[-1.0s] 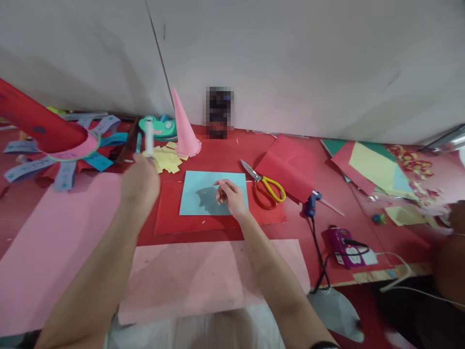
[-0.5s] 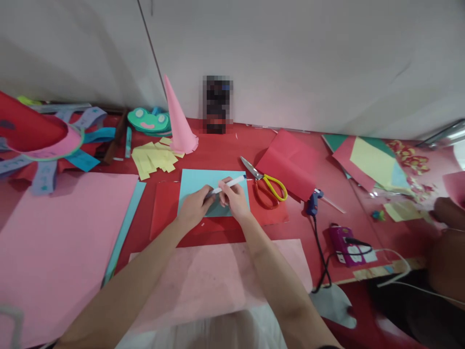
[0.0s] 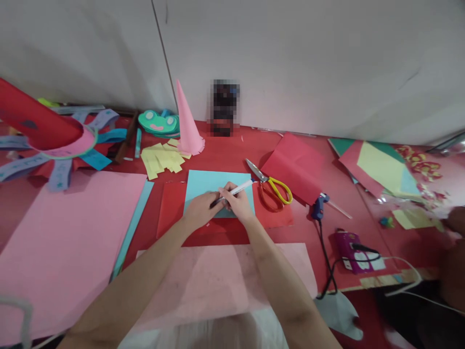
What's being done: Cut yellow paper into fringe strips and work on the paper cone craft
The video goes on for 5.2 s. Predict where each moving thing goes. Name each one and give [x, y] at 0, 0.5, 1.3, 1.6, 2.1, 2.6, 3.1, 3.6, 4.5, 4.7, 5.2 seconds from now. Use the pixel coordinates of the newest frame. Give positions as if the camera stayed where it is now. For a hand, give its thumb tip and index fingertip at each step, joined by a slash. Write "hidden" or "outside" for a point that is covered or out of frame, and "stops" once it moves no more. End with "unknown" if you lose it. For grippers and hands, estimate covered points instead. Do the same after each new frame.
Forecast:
white marker pen: [235, 191] [245, 187] [230, 189] [230, 189] [230, 189] [230, 189] [231, 185] [235, 183] [237, 193] [239, 190] [240, 194]
left hand: [223, 200]/[220, 205] [226, 204]/[228, 190] unknown
right hand: [219, 188]/[225, 196] [232, 180]/[232, 191] [298, 200]/[292, 163] unknown

